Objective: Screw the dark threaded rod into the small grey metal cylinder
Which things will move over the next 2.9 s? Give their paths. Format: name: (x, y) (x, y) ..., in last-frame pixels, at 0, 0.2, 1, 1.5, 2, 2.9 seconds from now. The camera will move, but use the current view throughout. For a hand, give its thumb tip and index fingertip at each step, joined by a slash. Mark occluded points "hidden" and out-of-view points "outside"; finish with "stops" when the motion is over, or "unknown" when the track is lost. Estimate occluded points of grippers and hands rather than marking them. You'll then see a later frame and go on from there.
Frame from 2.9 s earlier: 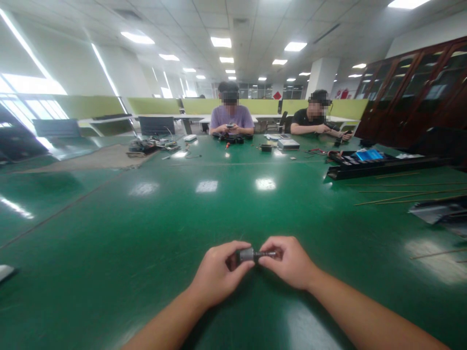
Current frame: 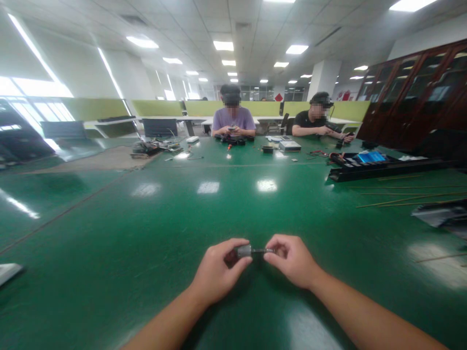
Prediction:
grey metal cylinder with dark shaft: (247, 251) (247, 251) (246, 248) (245, 247) (245, 247) (222, 231)
dark coil spring: (270, 251) (270, 251) (272, 246) (273, 245) (272, 247) (281, 234)
left hand: (248, 259)/(250, 245) (249, 258)/(250, 245) (247, 255)/(248, 242) (246, 255)/(247, 241) (247, 254)/(247, 242) (227, 233)/(223, 230)
right hand: (266, 256)/(268, 257) (266, 256)/(268, 257) (266, 251)/(267, 253) (266, 250)/(267, 252) (267, 246)/(269, 257) (280, 222)/(287, 246)

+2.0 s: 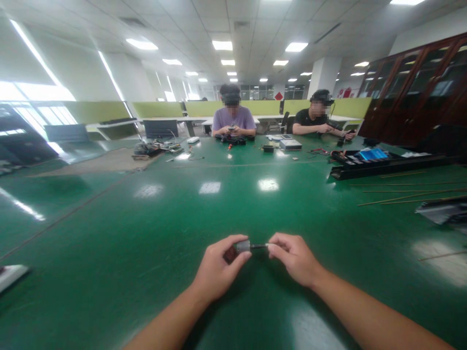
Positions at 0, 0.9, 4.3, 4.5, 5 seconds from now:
grey metal cylinder with dark shaft: (247, 246) (223, 230) hidden hidden hidden
dark coil spring: (274, 246) (283, 233) hidden hidden hidden
left hand: (248, 253)/(248, 242) (228, 233)/(224, 229) unknown
right hand: (269, 246)/(270, 256) (281, 221)/(288, 245) (253, 296)/(250, 291) stops

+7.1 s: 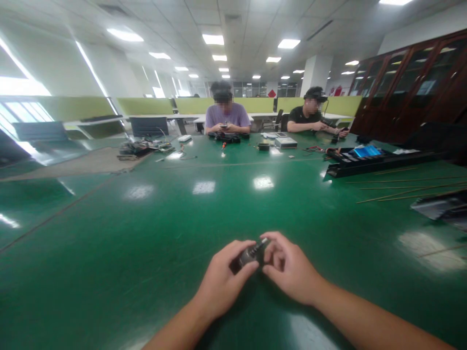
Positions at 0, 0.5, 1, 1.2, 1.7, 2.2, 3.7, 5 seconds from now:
dark coil spring: (258, 247) (266, 254) (267, 256) (267, 256) (267, 256) (268, 258) (270, 257) (270, 254)
left hand: (256, 263)/(258, 249) (257, 265)/(254, 258) (257, 261)/(255, 256) (257, 262)/(255, 256) (258, 262)/(257, 257) (258, 264)/(257, 256) (258, 264)/(257, 256) (256, 260)/(254, 253)
right hand: (268, 270)/(261, 242) (270, 269)/(263, 249) (268, 269)/(261, 254) (267, 268)/(261, 255) (265, 266)/(260, 257) (262, 266)/(261, 262) (263, 263)/(261, 261) (263, 261)/(263, 258)

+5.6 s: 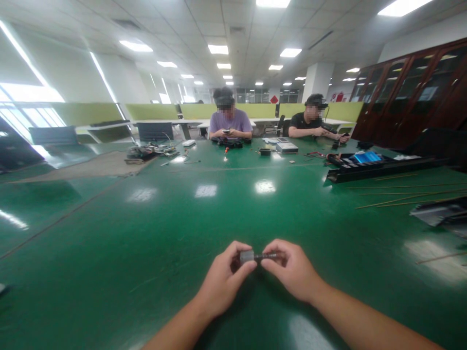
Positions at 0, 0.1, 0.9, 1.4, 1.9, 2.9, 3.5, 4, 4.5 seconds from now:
dark coil spring: (270, 256) (270, 255) (270, 254) (270, 253) (271, 253) (273, 252) (274, 250) (276, 250) (279, 246)
left hand: (254, 261)/(253, 254) (254, 261)/(252, 254) (254, 260)/(252, 253) (253, 259)/(250, 252) (253, 259)/(250, 250) (252, 257)/(250, 249) (252, 258)/(249, 248) stops
right hand: (264, 262)/(264, 259) (264, 262)/(264, 259) (265, 259)/(266, 258) (266, 259)/(266, 257) (267, 257)/(267, 256) (270, 256)/(270, 255) (270, 255)/(271, 254) (270, 255)/(271, 254) (273, 250)/(275, 249)

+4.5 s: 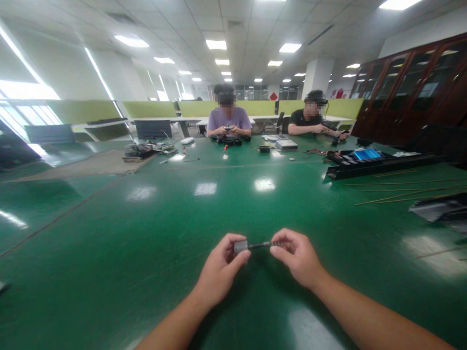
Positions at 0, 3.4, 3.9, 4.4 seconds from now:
right hand: (272, 247)/(274, 246) (250, 311)/(243, 295) (249, 315)/(243, 296) (251, 296)/(245, 273)

